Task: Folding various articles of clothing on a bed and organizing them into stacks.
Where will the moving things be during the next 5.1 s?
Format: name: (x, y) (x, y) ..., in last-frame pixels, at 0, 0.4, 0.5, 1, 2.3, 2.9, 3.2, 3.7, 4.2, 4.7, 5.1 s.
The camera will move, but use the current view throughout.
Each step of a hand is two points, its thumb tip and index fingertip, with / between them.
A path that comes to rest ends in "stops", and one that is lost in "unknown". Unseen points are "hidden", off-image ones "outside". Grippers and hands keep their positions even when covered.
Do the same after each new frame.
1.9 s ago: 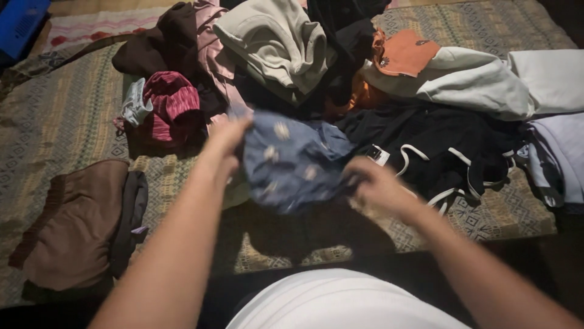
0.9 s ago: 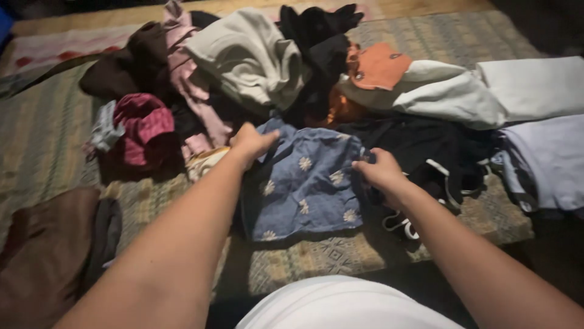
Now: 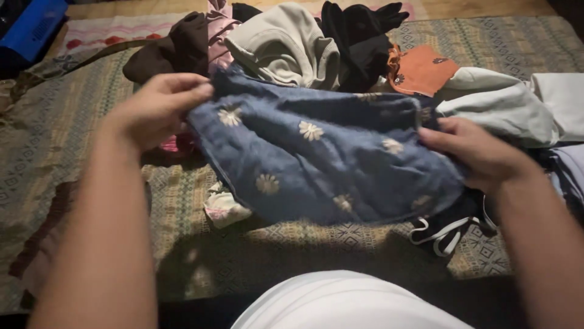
blue daisy-print shorts: (324, 151) (326, 175) (325, 174) (298, 188) (194, 160) (81, 198) (80, 194) (73, 194) (81, 215) stops
orange flower-print shorts: (422, 70) (422, 70) (422, 70) (422, 70) (422, 70) hidden hidden hidden (409, 71) (388, 49) (331, 159)
left hand: (213, 91)/(223, 90) (271, 142)/(273, 135) (270, 157)/(271, 150) (273, 166)/(255, 158) (187, 161)/(193, 130) (72, 219)/(78, 180) (68, 196)/(57, 175) (135, 199)/(91, 164) (211, 143)/(156, 97) (322, 150)/(290, 102) (311, 116)/(304, 104)
right hand: (417, 136)/(404, 141) (383, 139)/(378, 144) (382, 140)/(380, 143) (329, 153)/(338, 135) (251, 105)/(223, 119) (119, 178)/(118, 176) (130, 185)/(130, 179) (188, 160)/(193, 155) (386, 97)/(390, 93) (419, 36)/(401, 40) (339, 100)/(341, 84)

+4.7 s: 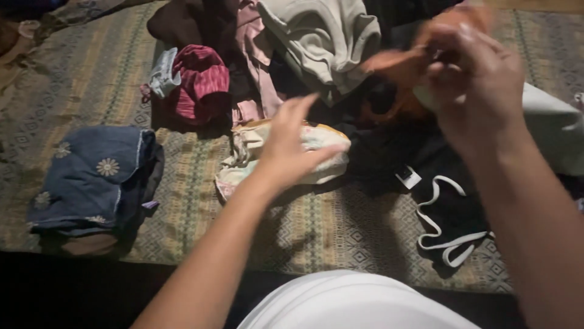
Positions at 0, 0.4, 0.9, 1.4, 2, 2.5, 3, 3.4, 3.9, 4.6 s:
orange flower-print shorts: (433, 46) (347, 162) (310, 157) (311, 159) (327, 144) (344, 108) (334, 112) (334, 114) (331, 167) (300, 131)
left hand: (339, 149)/(311, 92) (332, 110)/(327, 96) (326, 156)/(303, 147) (331, 103)/(318, 105) (309, 47)/(327, 70) (221, 25)/(236, 43) (190, 14)/(217, 36) (199, 25)/(224, 46) (361, 80)/(354, 78) (244, 101)/(251, 118)
right hand: (472, 35)/(449, 37) (367, 97)/(371, 79) (329, 197)/(333, 165) (320, 170)/(327, 145) (378, 81)/(364, 76) (505, 11)/(488, 25) (494, 38)/(475, 51) (484, 49)/(467, 58) (384, 53)/(341, 75) (312, 85)/(329, 6)

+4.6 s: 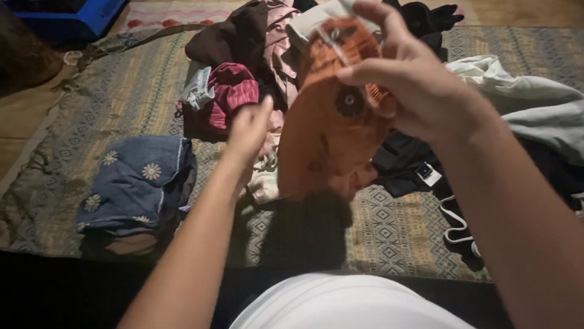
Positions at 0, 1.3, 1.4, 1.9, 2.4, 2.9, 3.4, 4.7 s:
orange flower-print shorts: (328, 119) (339, 167) (343, 171) (347, 170) (357, 175) (329, 182) (311, 173) (114, 163)
left hand: (269, 101)/(274, 117) (297, 108)/(287, 109) (298, 117)/(287, 120) (294, 124)/(291, 114) (316, 177)/(303, 161) (298, 160)/(285, 158) (304, 117)/(313, 125) (112, 165)/(107, 136)
right hand: (346, 72)/(354, 10) (401, 155)/(406, 167) (400, 159)/(407, 170) (399, 162)/(403, 168) (402, 160)/(404, 153) (347, 170)/(350, 144) (312, 157)/(310, 140) (154, 163)/(165, 158)

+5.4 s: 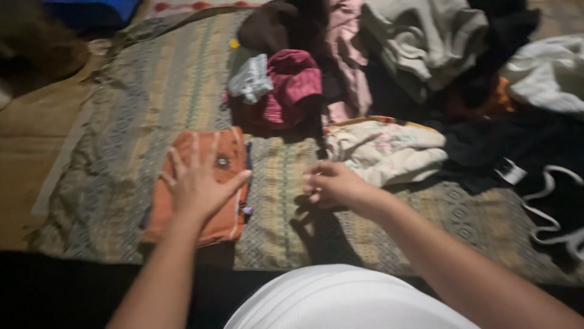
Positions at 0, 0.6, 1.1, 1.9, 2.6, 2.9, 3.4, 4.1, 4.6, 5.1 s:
orange flower-print shorts: (201, 183) (236, 195) stops
black shorts with white trim: (555, 196) (555, 196) (570, 194) (444, 119) (422, 137) (419, 153) (391, 163) (407, 143) (403, 117) (394, 189)
left hand: (251, 175)/(216, 132) (432, 153)/(405, 104) (494, 158)/(472, 127) outside/(546, 38) (498, 90)/(460, 74) (441, 98)/(425, 87) (387, 95)/(366, 81) (572, 74)/(523, 37) (500, 105)/(463, 87) (445, 249)/(446, 224)
right hand: (307, 178)/(304, 180) (497, 149)/(506, 138) (572, 158)/outside outside/(582, 56) outside/(558, 85) outside (522, 101)/(510, 99) outside/(581, 47) outside (511, 169)/(529, 150)

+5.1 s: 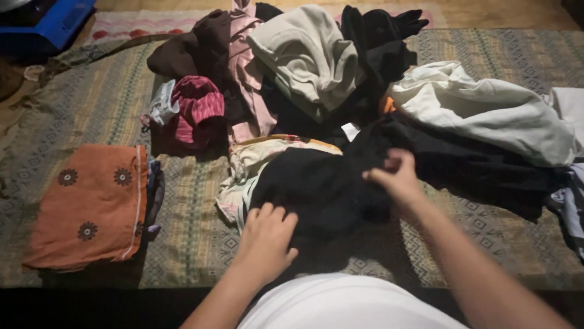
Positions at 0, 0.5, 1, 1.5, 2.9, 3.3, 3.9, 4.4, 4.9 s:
black shorts with white trim: (319, 196) (329, 207) (354, 189) (325, 196) (317, 182) (317, 179) (313, 179) (323, 190) (337, 196)
left hand: (292, 246)/(289, 223) (322, 183)/(327, 148) (247, 196)/(236, 172) (258, 147)/(225, 132) (242, 109)/(229, 111) (240, 114)/(237, 118) (236, 117)/(232, 115) (262, 121)/(258, 107) (280, 197)/(288, 186)
right hand: (369, 173)/(387, 156) (371, 174)/(366, 153) (429, 143)/(409, 132) (386, 180)/(399, 181) (383, 176)/(399, 177) (294, 229)/(296, 215) (288, 230)/(290, 226) (369, 167)/(385, 153) (377, 171)/(395, 175)

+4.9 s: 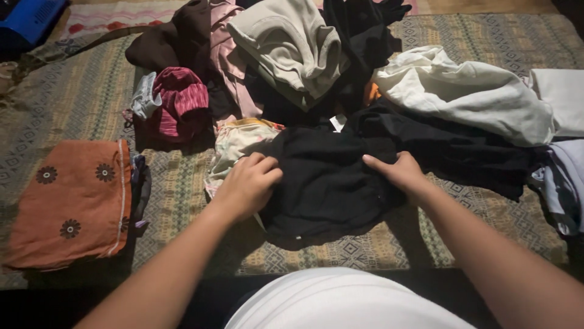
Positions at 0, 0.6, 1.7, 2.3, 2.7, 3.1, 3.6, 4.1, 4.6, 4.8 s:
black shorts with white trim: (327, 186) (300, 190) (288, 136) (230, 144) (69, 140) (55, 171) (51, 175) (42, 175) (40, 179) (57, 173)
left hand: (269, 188)/(276, 177) (267, 174)/(249, 162) (247, 117)/(268, 131) (210, 182)/(213, 123) (42, 175)/(53, 117) (35, 208)/(34, 155) (82, 146)/(56, 115) (104, 179)/(73, 124) (105, 176)/(75, 125) (112, 143)/(65, 101)
right hand: (366, 159)/(384, 163) (316, 167)/(339, 143) (329, 131)/(303, 132) (269, 119)/(255, 131) (111, 123)/(115, 130) (72, 171)/(81, 167) (82, 169)/(90, 160) (71, 192)/(68, 145) (84, 191)/(87, 147) (140, 159)/(138, 117)

